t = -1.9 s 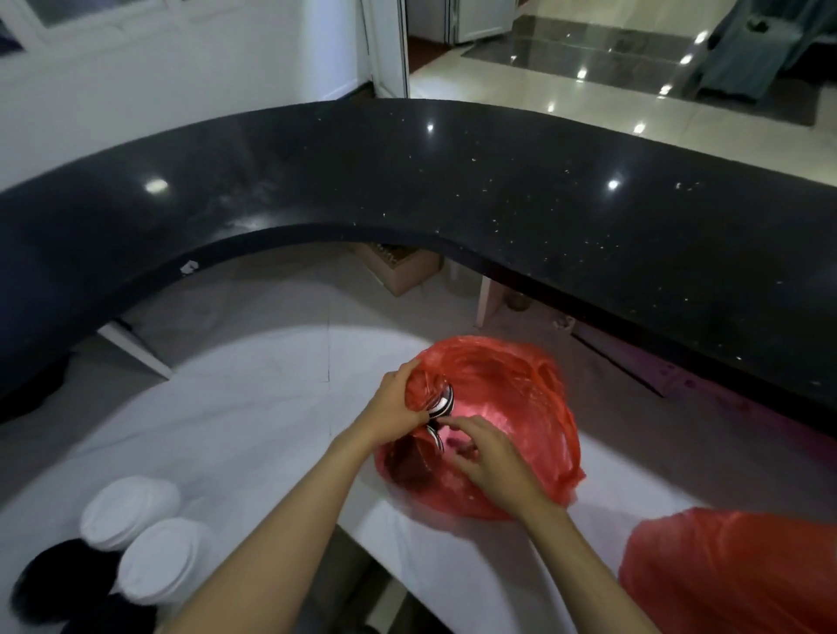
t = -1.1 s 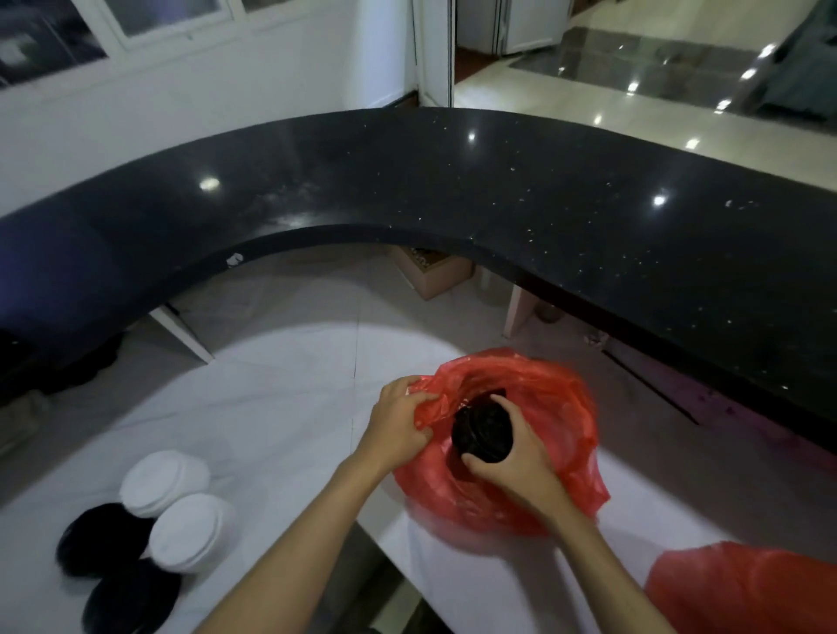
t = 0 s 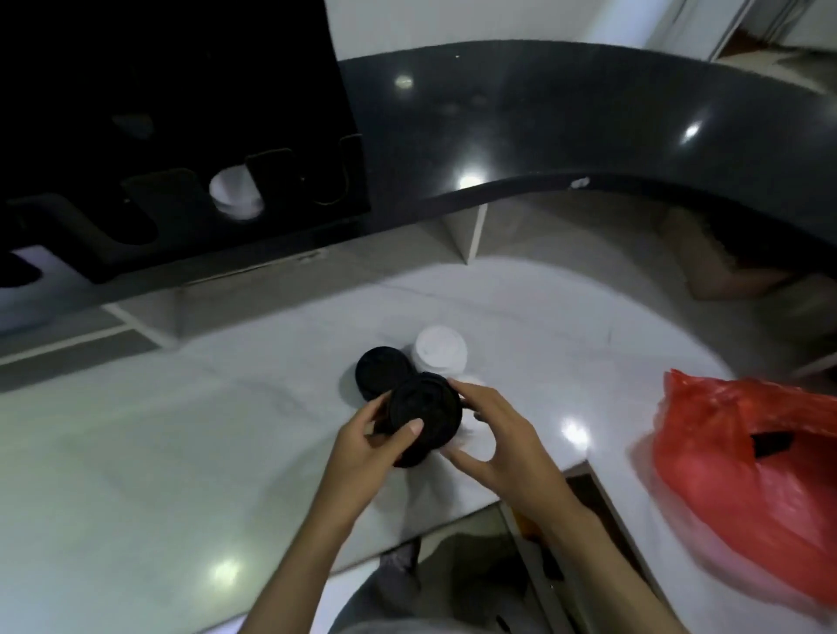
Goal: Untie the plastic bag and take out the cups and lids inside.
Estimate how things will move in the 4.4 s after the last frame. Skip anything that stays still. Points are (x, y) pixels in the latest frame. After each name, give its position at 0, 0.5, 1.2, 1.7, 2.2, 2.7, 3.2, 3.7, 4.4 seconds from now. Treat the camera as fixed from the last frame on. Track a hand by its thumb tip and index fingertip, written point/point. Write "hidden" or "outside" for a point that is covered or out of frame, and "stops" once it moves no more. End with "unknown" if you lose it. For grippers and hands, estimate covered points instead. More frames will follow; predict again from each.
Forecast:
red plastic bag: (758, 477) (758, 477) (758, 477) (758, 477) (758, 477) (720, 456) (681, 454) (667, 480) (708, 477)
stack of black lids: (422, 410) (322, 399) (328, 395) stops
stack of black lids: (772, 444) (772, 444) (772, 444) (772, 444) (772, 444) (778, 416) (752, 411) (807, 452) outside
left hand: (415, 420)/(404, 392) (312, 404)/(297, 389) (312, 394)/(312, 364) (493, 399)/(515, 392) (787, 435)/(809, 416) (727, 401)/(775, 373) (724, 376)/(758, 365) (706, 399)/(746, 365) (801, 436)/(788, 416)
right hand: (442, 447)/(450, 379) (388, 427)/(381, 387) (390, 408)/(383, 385) (633, 441)/(629, 426) (791, 494)/(792, 463) (751, 434)/(773, 394) (718, 418)/(763, 400) (767, 462)/(819, 426) (782, 457)/outside

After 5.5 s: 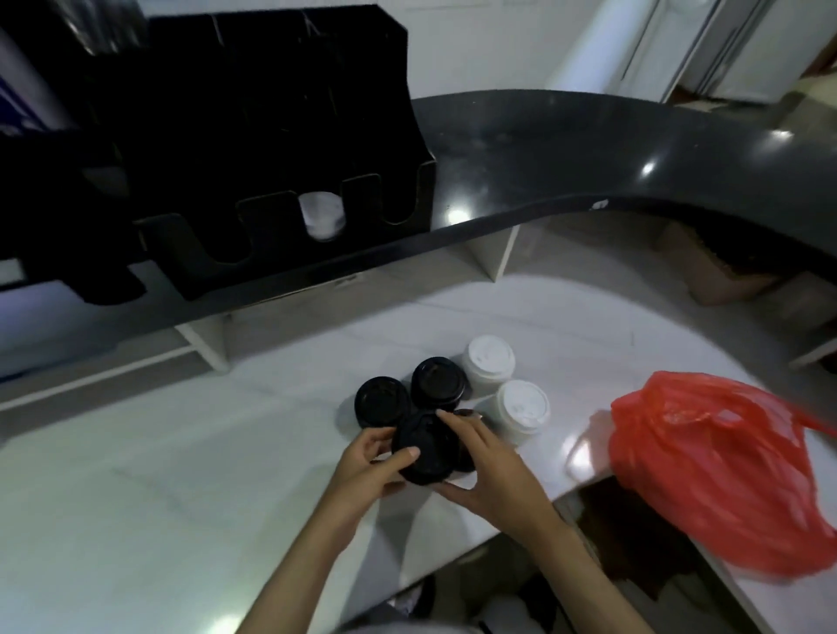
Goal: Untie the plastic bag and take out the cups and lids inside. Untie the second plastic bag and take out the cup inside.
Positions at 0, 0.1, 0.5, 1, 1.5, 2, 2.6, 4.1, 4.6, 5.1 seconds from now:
stack of black lids: (426, 447) (411, 456) (404, 464) (415, 463) (428, 461) hidden hidden hidden hidden hidden
left hand: (413, 451)/(405, 432) (402, 457)/(393, 444) (401, 472)/(384, 453) (448, 443)/(435, 439) (652, 475)/(663, 436) (760, 497)/(761, 470) outside outside outside outside
right hand: (430, 481)/(437, 411) (413, 491)/(421, 423) (414, 501)/(416, 449) (474, 449)/(469, 423) (732, 572)/(736, 546) outside outside outside outside outside

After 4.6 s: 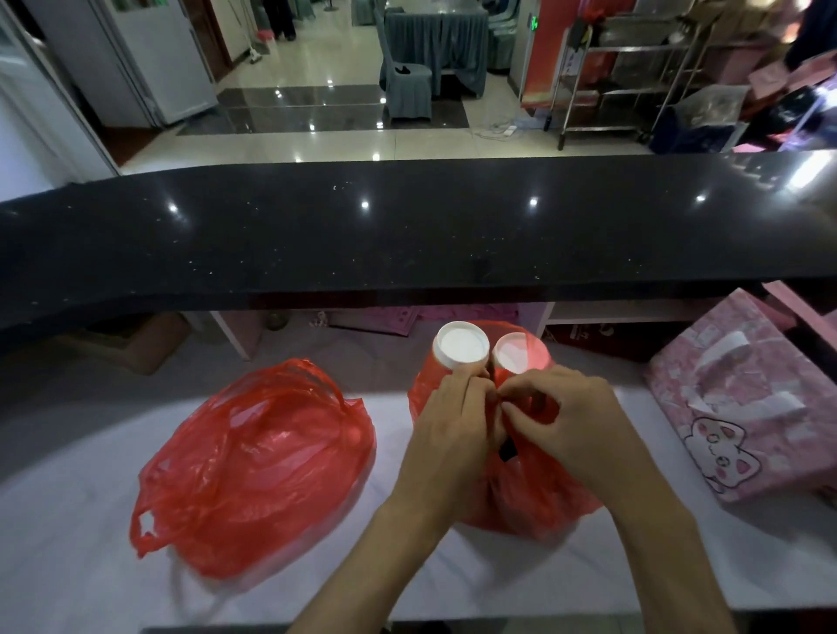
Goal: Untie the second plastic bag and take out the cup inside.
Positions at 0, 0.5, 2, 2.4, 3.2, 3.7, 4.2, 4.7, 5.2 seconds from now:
red plastic bag: (507, 444) (504, 449) (489, 451) (499, 445) (510, 445) (510, 445) (505, 449) stops
left hand: (497, 403)/(491, 400) (485, 422)/(480, 407) (464, 409)/(458, 402) (474, 407)/(468, 395) (467, 407)/(465, 407) (474, 409)/(469, 406) (477, 405)/(471, 415) (486, 400)/(477, 404) (478, 395)/(475, 393)
right hand: (507, 412)/(498, 398) (496, 419)/(498, 405) (477, 416)/(476, 411) (487, 408)/(491, 400) (510, 399)/(518, 392) (493, 414)/(489, 402) (494, 412)/(496, 399) (494, 403)/(504, 394) (500, 399)/(526, 398)

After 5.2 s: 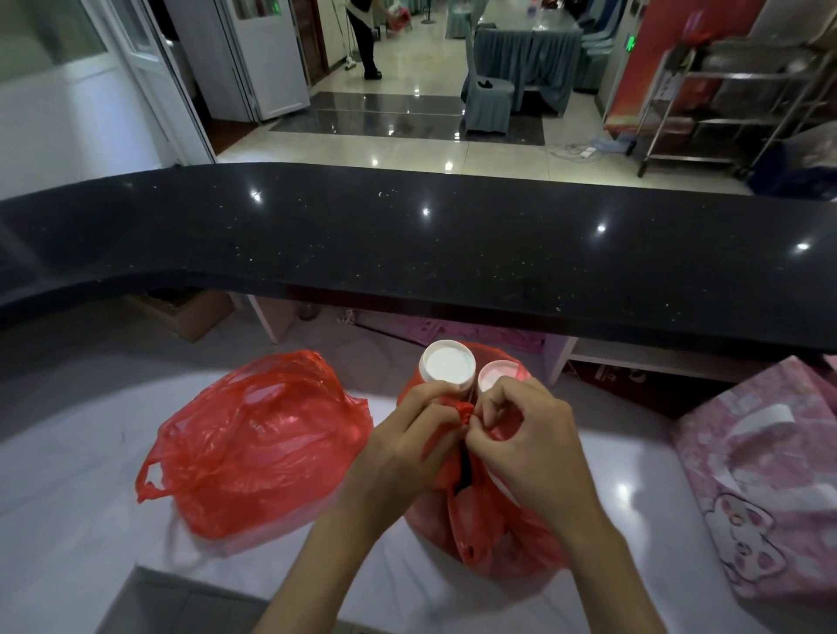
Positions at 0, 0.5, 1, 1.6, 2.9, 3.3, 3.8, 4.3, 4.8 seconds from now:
red plastic bag: (484, 477) (485, 478) (487, 479) (486, 476) (497, 489) (521, 509) (518, 514) (513, 505) (513, 520)
stack of white paper cups: hidden hidden hidden hidden hidden (585, 467) (585, 467) (599, 459) (600, 455)
left hand: (456, 418)/(454, 415) (463, 430)/(455, 422) (463, 430)/(456, 426) (442, 426)/(442, 420) (394, 380)/(382, 391) (485, 400)/(468, 412) (605, 488)/(608, 435) (622, 487)/(591, 452) (605, 477)/(596, 443)
right hand: (478, 426)/(498, 431) (479, 436)/(488, 434) (479, 429)/(469, 417) (475, 423)/(472, 415) (563, 415)/(577, 375) (623, 421)/(611, 410) (644, 429)/(625, 438) (646, 440)/(651, 453) (629, 417)/(631, 383)

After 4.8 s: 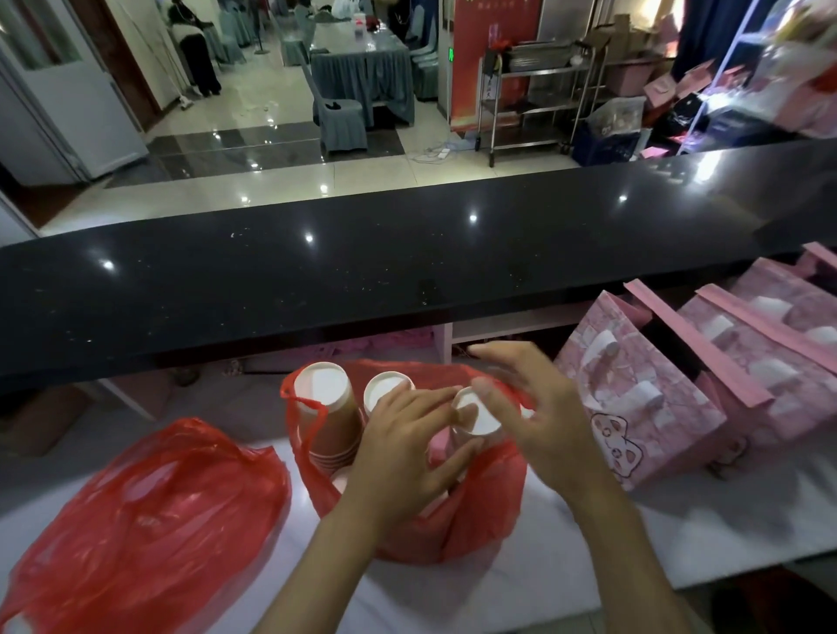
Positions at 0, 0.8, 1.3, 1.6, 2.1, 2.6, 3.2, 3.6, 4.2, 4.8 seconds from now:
stack of white paper cups: (476, 421) (481, 439) (472, 439) (482, 445) (484, 444) (504, 398) (535, 368) (498, 405) outside hidden
left hand: (480, 438)/(469, 412) (456, 488)/(441, 433) (449, 490)/(444, 493) (442, 503)/(431, 498) (444, 507)/(432, 504) (441, 474)/(443, 449) (457, 457)/(434, 438) (452, 506)/(387, 484) outside unknown
right hand: (476, 382)/(471, 352) (464, 500)/(480, 430) (449, 466)/(479, 395) (450, 497)/(481, 434) (453, 498)/(482, 431) (483, 454)/(502, 395) (546, 398)/(531, 339) (540, 363)/(500, 333) outside unknown

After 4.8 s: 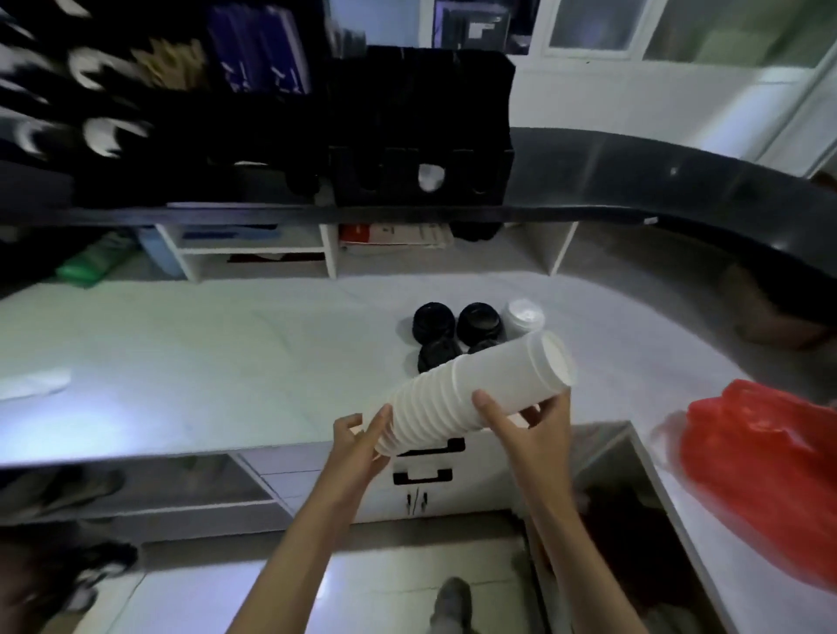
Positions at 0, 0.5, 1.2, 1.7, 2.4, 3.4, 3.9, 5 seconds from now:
stack of white paper cups: (473, 392) (349, 297) (299, 284) (297, 284) hidden hidden hidden hidden
left hand: (388, 412)/(375, 415) (296, 345)/(305, 341) (286, 340)/(293, 325) (333, 366)/(342, 359) outside outside outside outside
right hand: (469, 402)/(533, 353) (345, 303)/(374, 259) (267, 280)/(309, 260) (375, 360)/(390, 350) outside outside outside outside

